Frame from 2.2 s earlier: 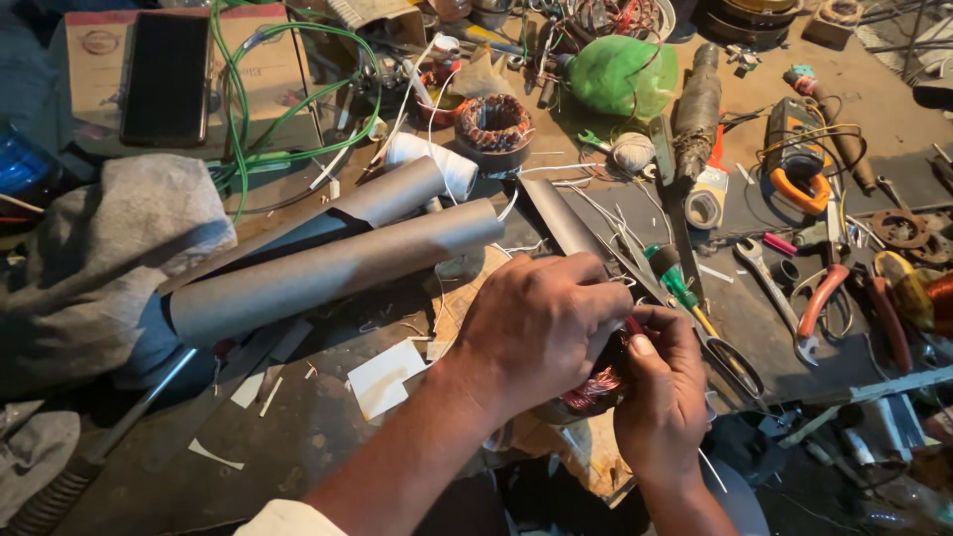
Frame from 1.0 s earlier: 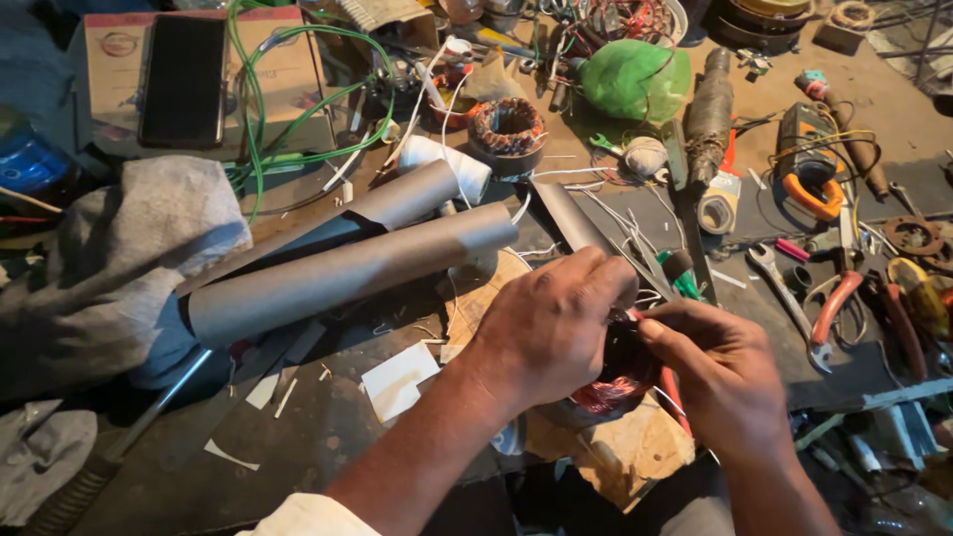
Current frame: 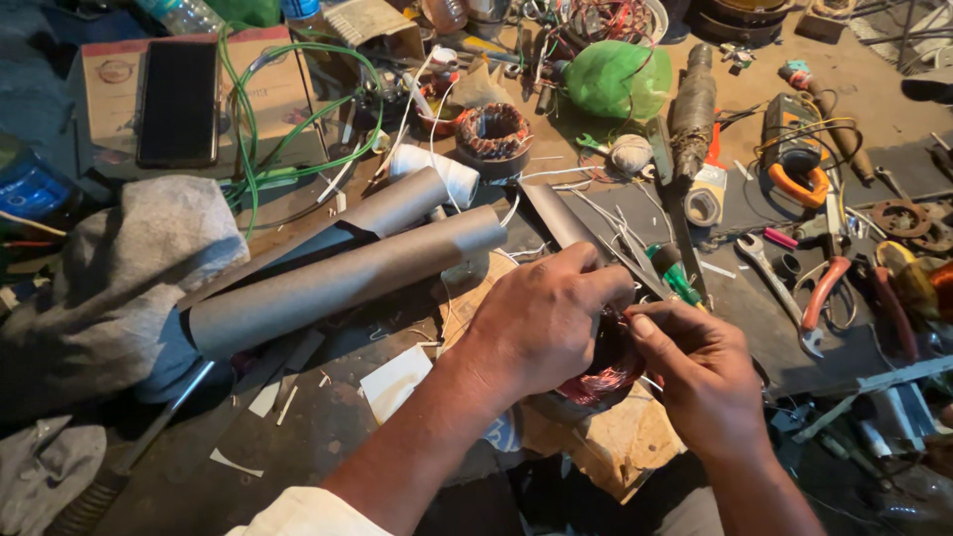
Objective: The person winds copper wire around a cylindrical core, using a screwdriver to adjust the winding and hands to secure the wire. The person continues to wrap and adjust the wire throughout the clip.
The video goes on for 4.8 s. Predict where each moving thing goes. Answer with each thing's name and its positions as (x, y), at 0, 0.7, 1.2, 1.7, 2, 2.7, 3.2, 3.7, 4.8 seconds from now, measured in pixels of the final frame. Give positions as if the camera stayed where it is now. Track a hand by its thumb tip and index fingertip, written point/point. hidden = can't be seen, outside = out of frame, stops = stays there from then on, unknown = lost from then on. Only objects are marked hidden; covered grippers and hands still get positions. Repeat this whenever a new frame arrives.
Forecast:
copper-wound motor stator: (596, 366) (593, 362) (592, 359) (605, 355) (607, 357) (601, 355) (596, 355) (604, 359) (586, 348)
left hand: (596, 311)/(622, 295) (608, 300)/(623, 290) (622, 313)/(604, 282) (626, 300)/(599, 280) (623, 302)/(602, 275) (589, 308)/(570, 292) (577, 314)/(548, 325) (583, 312)/(564, 318) (559, 276)/(552, 259)
right hand: (641, 326)/(625, 320) (639, 324)/(624, 318) (636, 322)/(619, 318) (638, 318)/(624, 324) (642, 320)/(628, 324) (647, 323)/(635, 326) (650, 325)/(640, 330) (648, 309)/(642, 316) (610, 212)/(617, 185)

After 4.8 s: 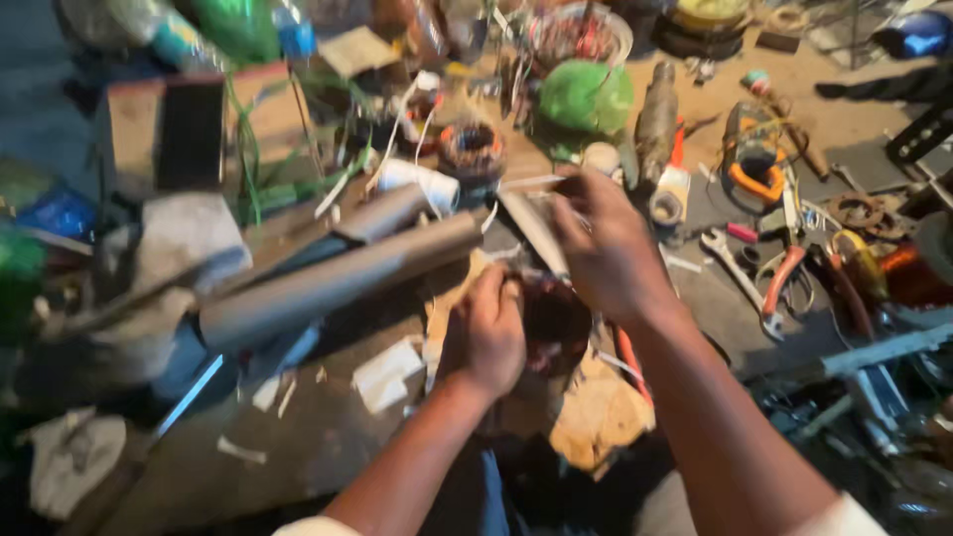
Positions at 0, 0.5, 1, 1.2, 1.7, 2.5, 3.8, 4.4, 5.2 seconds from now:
left hand: (519, 266)/(515, 253) (542, 316)/(531, 299) (547, 311)/(540, 302) (541, 313)/(528, 299) (514, 263)/(511, 252) (561, 302)/(550, 301) (526, 287)/(548, 275) stops
right hand: (559, 208)/(564, 184) (554, 408)/(612, 315) (528, 388)/(602, 305) (528, 394)/(594, 309) (523, 395)/(594, 308) (528, 393)/(594, 311) (528, 396)/(593, 314) (555, 394)/(618, 302) (565, 399)/(635, 305)

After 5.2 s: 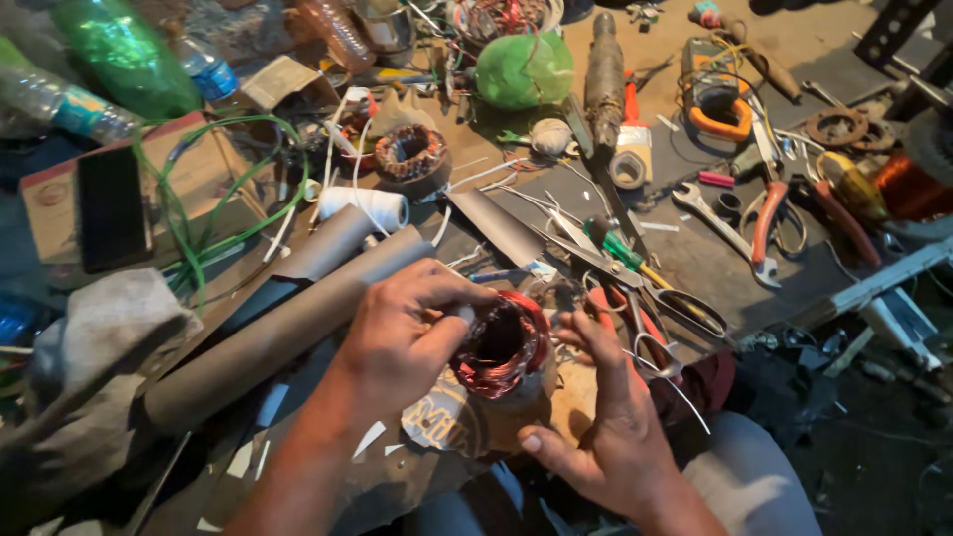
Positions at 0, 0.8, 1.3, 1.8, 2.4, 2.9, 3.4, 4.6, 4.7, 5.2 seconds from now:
copper-wound motor stator: (505, 351) (483, 366) (509, 360) (498, 355) (498, 355) (475, 348) (481, 345) (486, 344) (491, 343) (481, 363)
green-handled screwdriver with yellow shaft: (640, 266) (640, 266) (640, 266) (617, 248) (786, 126) (715, 425) (659, 401) (621, 390) (616, 403) (526, 289)
left hand: (460, 317)/(487, 298) (530, 230)/(530, 255) (550, 226)/(535, 241) (414, 186)/(453, 202) (400, 298)/(408, 293) (501, 241)/(506, 273) (500, 247)/(509, 276) (506, 250)/(506, 277) (506, 249)/(509, 273) (515, 266)/(528, 271)
right hand: (521, 432)/(578, 315) (537, 432)/(561, 346) (559, 414)/(569, 361) (625, 271)/(638, 258) (774, 152)/(771, 117) (703, 433)/(711, 390) (631, 423)/(625, 369) (616, 430)/(596, 374) (613, 437)/(591, 384) (485, 334)/(464, 283)

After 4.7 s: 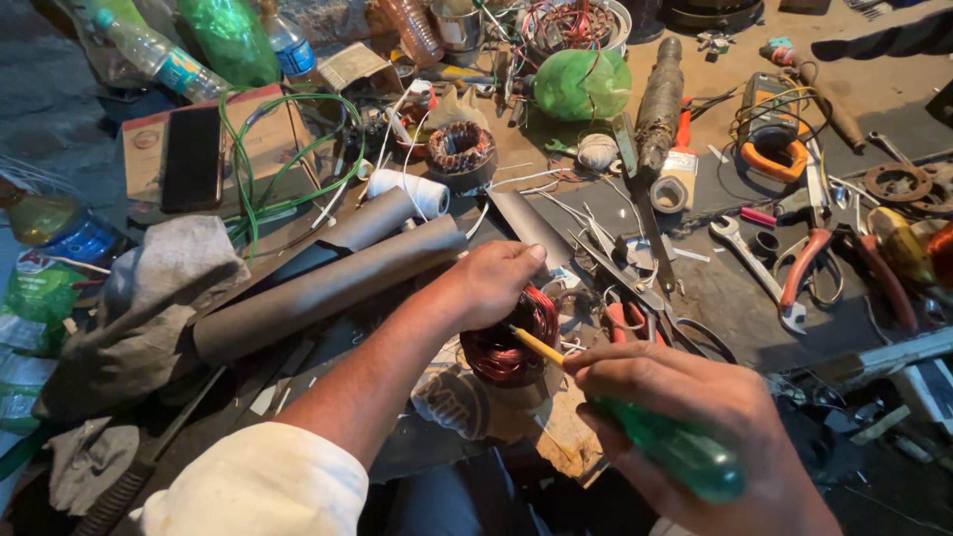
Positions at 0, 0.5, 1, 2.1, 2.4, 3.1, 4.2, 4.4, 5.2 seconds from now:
copper-wound motor stator: (511, 337) (498, 353) (504, 344) (505, 347) (508, 343) (507, 344) (514, 347) (512, 343) (511, 352)
green-handled screwdriver with yellow shaft: (610, 399) (550, 281) (648, 351) (673, 362) (720, 512) (697, 356) (658, 400) (667, 404) (915, 471)
left hand: (539, 250)/(538, 274) (545, 267)/(556, 274) (537, 254)/(546, 287) (535, 256)/(538, 289) (542, 253)/(548, 282) (541, 260)/(547, 288) (543, 261)/(539, 285) (543, 258)/(538, 281) (530, 269)/(537, 296)
right hand: (602, 429)/(589, 376) (501, 313)/(490, 267) (630, 391)/(621, 340) (656, 413)/(644, 353) outside/(799, 511) (625, 353)/(655, 338) (617, 411)/(640, 386) (618, 423)/(637, 391) outside/(909, 442)

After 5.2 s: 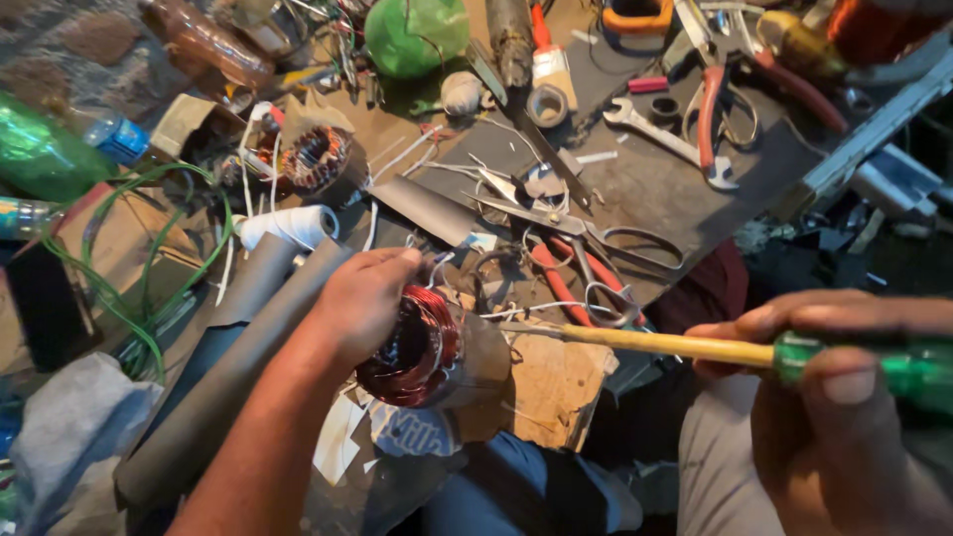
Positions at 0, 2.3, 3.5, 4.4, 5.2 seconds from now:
copper-wound motor stator: (429, 351) (348, 392) (499, 429) (495, 410) (340, 398)
green-handled screwdriver with yellow shaft: (782, 356) (648, 325) (638, 389) (663, 415) (491, 190)
left hand: (412, 260)/(434, 283) (261, 304)/(291, 303) (478, 431)/(437, 397) (470, 434)/(445, 405) (457, 408)/(380, 310)
right hand: (844, 325)/(790, 306) (576, 358)/(583, 334) (616, 410)/(600, 361) (621, 383)/(605, 354) (490, 216)/(485, 179)

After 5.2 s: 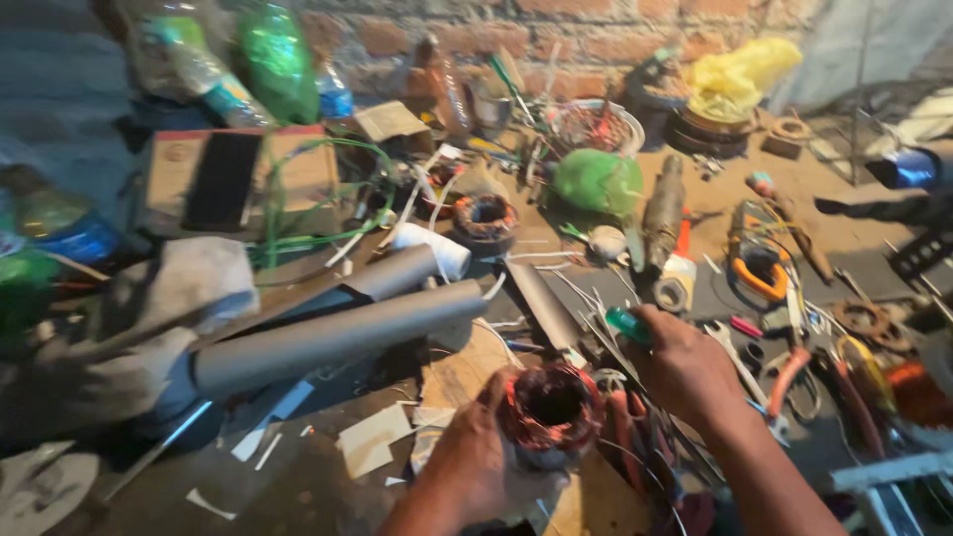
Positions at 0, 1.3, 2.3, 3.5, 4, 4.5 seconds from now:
copper-wound motor stator: (548, 423) (534, 420) (552, 398) (540, 388) (531, 389) (534, 402)
left hand: (567, 482)/(537, 369) (519, 424)/(525, 401) (524, 408)/(541, 398) (533, 424)/(519, 382) (542, 418)/(556, 366) (541, 417)/(553, 398)
right hand: (626, 347)/(633, 319) (544, 443)/(539, 366) (559, 434)/(558, 354) (544, 417)/(553, 405) (565, 423)/(562, 404) (573, 431)/(568, 419)

